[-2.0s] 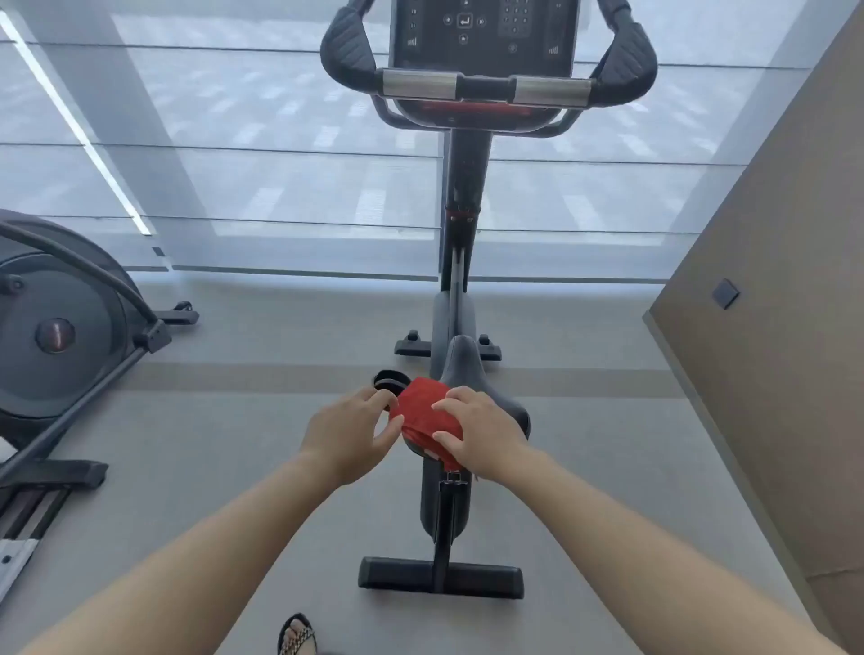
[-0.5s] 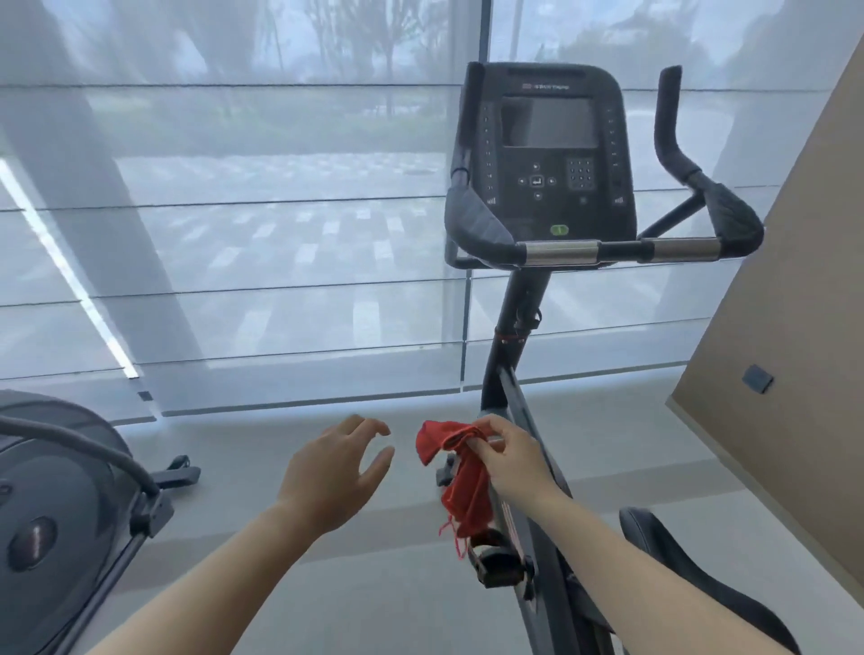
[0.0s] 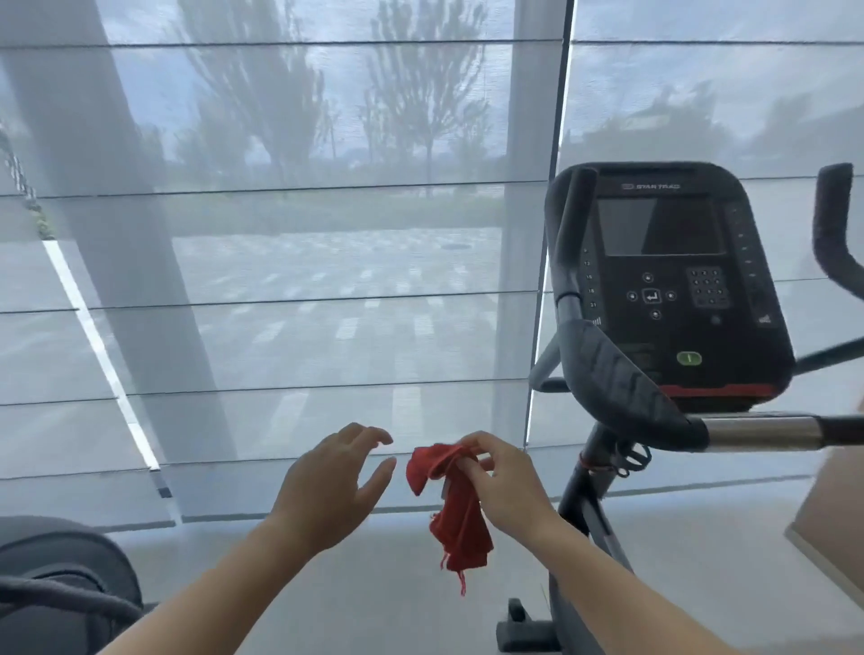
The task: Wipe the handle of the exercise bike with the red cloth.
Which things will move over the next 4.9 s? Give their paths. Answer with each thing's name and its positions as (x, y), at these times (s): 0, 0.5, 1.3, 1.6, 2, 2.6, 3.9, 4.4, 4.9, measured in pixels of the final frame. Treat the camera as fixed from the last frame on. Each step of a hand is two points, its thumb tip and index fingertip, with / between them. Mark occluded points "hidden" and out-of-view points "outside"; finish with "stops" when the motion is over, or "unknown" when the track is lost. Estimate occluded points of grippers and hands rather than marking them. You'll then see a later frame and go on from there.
red cloth: (456, 504) (477, 341) (540, 256) (543, 252) (546, 249) (561, 194) (577, 189) (568, 191) (576, 189)
left hand: (392, 458)/(393, 438) (457, 294)/(463, 291) (510, 227)/(525, 222) (542, 214)/(555, 208) (552, 220)/(569, 216) (557, 181)/(580, 182) (573, 185)/(598, 184) (574, 184)/(595, 188) (573, 183)/(591, 188)
right hand: (460, 454)/(451, 459) (487, 295)/(480, 296) (534, 248)/(544, 241) (537, 253)/(544, 243) (552, 246)/(550, 238) (559, 198)/(567, 182) (568, 210)/(580, 184) (564, 189)/(579, 171) (572, 189)/(584, 173)

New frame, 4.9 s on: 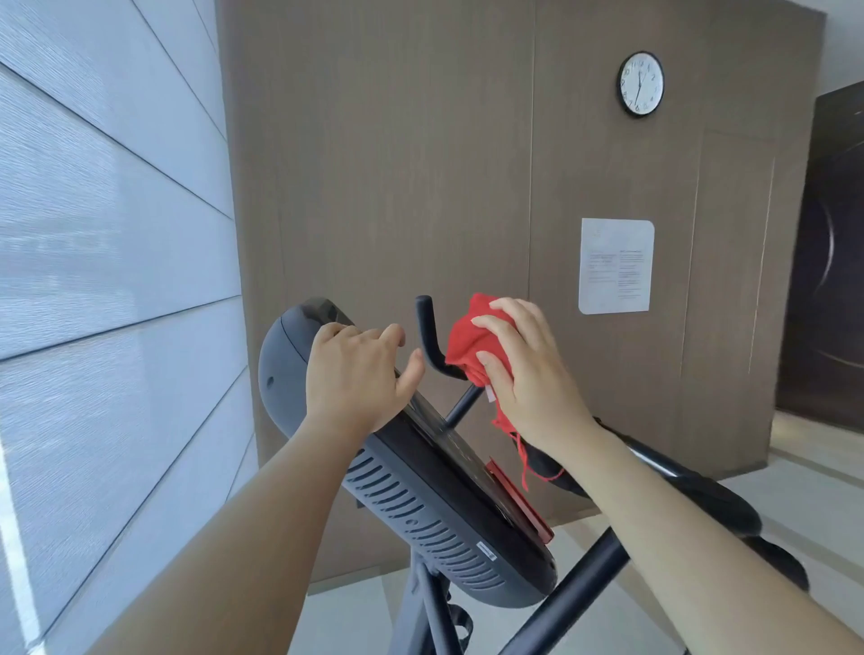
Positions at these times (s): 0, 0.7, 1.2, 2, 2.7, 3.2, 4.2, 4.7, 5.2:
red cloth: (477, 348) (486, 348) (470, 354) (477, 351) (486, 347) (494, 362) (534, 369) (482, 337) (483, 340)
left hand: (417, 343)/(393, 346) (416, 349)/(391, 351) (418, 351)/(391, 360) (417, 353)/(388, 369) stops
right hand: (485, 350)/(477, 324) (503, 356)/(495, 313) (476, 316)/(472, 316) (484, 330)/(467, 311) (493, 359)/(479, 320) (513, 392)/(494, 348) (542, 361)/(534, 317) (485, 311)/(474, 305) (506, 338)/(489, 306)

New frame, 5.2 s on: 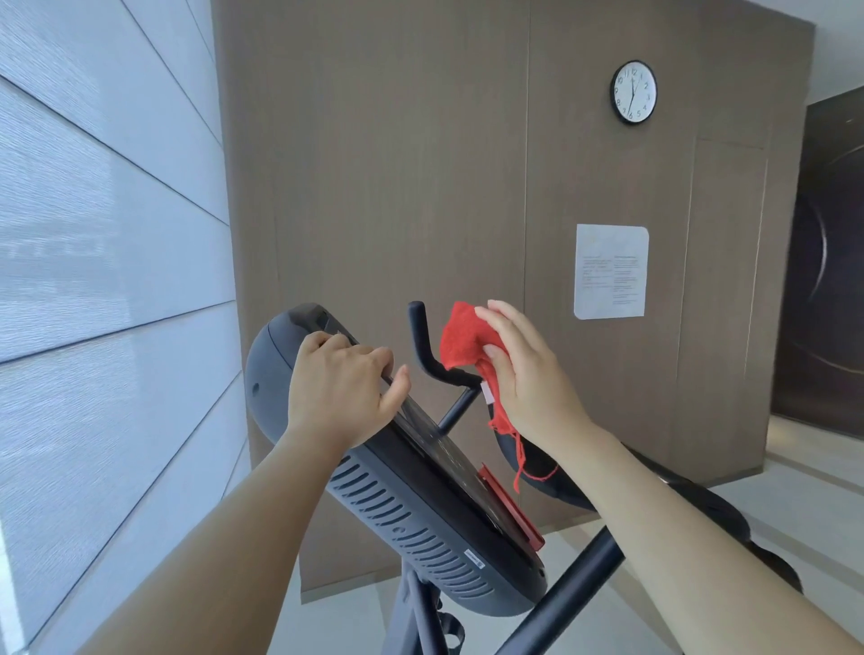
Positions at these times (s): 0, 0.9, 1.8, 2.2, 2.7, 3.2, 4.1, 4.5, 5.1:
red cloth: (470, 346) (491, 377) (514, 408) (540, 394) (522, 426) (523, 421) (485, 396) (496, 424) (499, 431)
right hand: (492, 344)/(476, 312) (500, 408)/(504, 345) (515, 428)/(529, 369) (551, 395)/(555, 349) (529, 436)/(532, 384) (528, 427)/(529, 375) (488, 420)/(500, 363) (506, 471)/(503, 410) (517, 482)/(487, 412)

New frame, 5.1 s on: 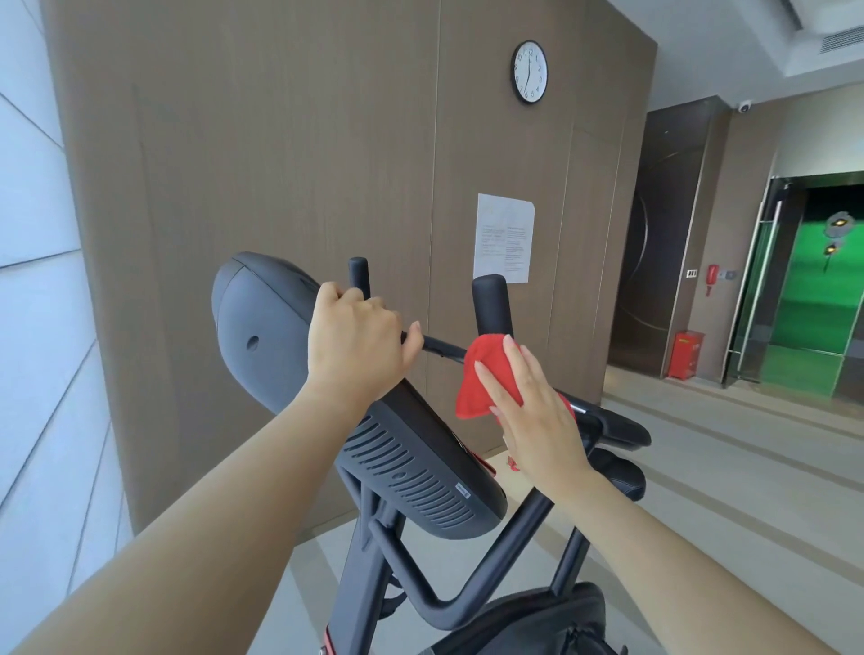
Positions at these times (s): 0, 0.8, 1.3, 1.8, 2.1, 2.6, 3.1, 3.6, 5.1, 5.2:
red cloth: (486, 377) (484, 358) (537, 349) (536, 410) (534, 413) (552, 431) (549, 430) (566, 434) stops
left hand: (415, 311)/(375, 342) (416, 310)/(374, 341) (416, 309)/(373, 344) (420, 313)/(370, 346) (419, 310)/(370, 346) (414, 312)/(367, 349) (494, 294)/(474, 273) (500, 303)/(500, 267) (517, 319)/(505, 271) (531, 326)/(514, 276)
right hand: (498, 421)/(481, 360) (483, 390)/(496, 333) (550, 329)/(545, 296) (537, 381)/(521, 376) (533, 376)/(512, 354) (527, 406)/(524, 365) (538, 400)/(520, 376) (561, 389)/(539, 389) (555, 442)/(547, 375) (557, 441)/(547, 378)

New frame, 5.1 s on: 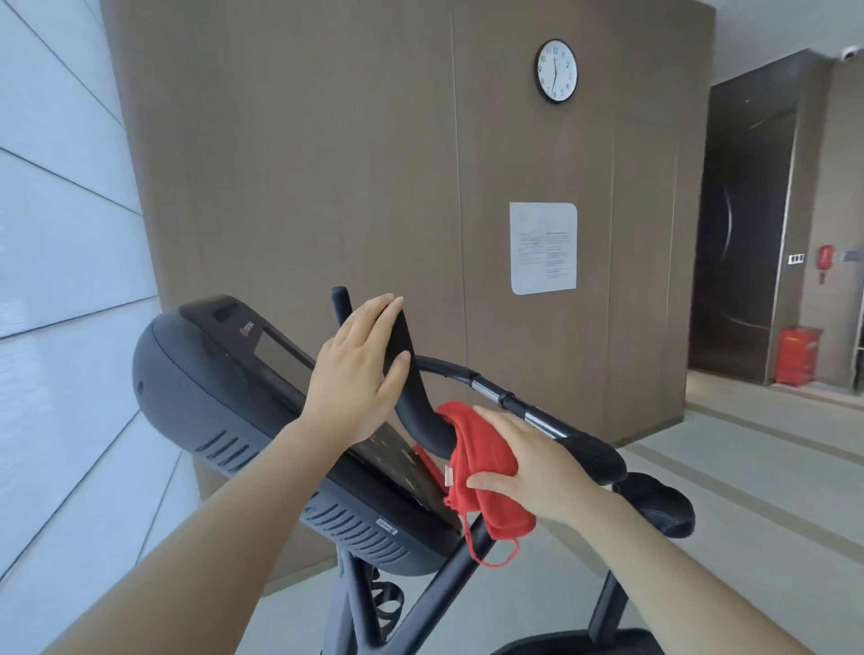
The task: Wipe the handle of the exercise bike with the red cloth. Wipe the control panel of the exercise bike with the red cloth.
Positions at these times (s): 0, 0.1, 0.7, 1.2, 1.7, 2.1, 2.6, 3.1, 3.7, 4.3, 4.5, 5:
red cloth: (481, 466) (488, 463) (516, 481) (516, 476) (527, 479) (542, 488) (539, 485) (532, 485) (523, 485) (514, 465) (517, 471) (519, 465)
left hand: (403, 349)/(396, 298) (416, 355)/(404, 303) (539, 430)/(502, 425) (510, 413)/(481, 434) (524, 438)/(504, 438) (545, 431)/(520, 448) (551, 447)/(518, 432) (533, 430)/(508, 436) (548, 461)/(512, 429) (512, 419)/(494, 425) (523, 419)/(482, 444) (522, 416)/(497, 431)
right hand: (464, 478)/(472, 403) (466, 477)/(472, 406) (574, 500)/(534, 431) (573, 488)/(542, 441) (562, 437)/(536, 440) (564, 436)/(538, 438) (564, 439)/(538, 438) (564, 442)/(541, 440) (568, 439)/(544, 437) (572, 439)/(546, 438) (575, 438)/(546, 438) (565, 440)/(540, 436)

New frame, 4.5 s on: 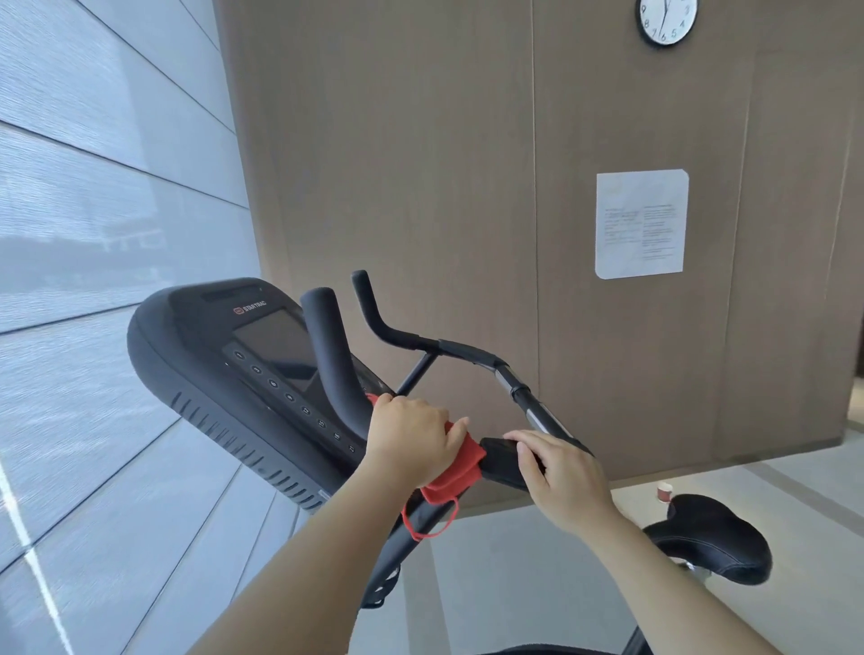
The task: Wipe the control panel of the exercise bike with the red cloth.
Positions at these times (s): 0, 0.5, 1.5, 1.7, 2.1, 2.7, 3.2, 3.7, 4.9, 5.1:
red cloth: (455, 467) (459, 461) (487, 469) (493, 461) (521, 475) (535, 468) (521, 476) (520, 467) (431, 445) (463, 454)
left hand: (465, 414)/(430, 434) (466, 410)/(449, 423) (494, 414)/(470, 440) (491, 396)/(470, 428) (527, 418)/(500, 440) (541, 422)/(511, 429) (531, 432)/(499, 426) (520, 428)/(499, 424) (438, 399)/(409, 424) (472, 411)/(443, 433)
right hand: (522, 441)/(503, 437) (517, 442)/(500, 434) (549, 441)/(524, 438) (552, 439)/(529, 443) (559, 428)/(529, 424) (562, 430)/(537, 448) (561, 435)/(535, 449) (560, 436)/(534, 447) (521, 409)/(498, 442) (524, 405)/(501, 442)

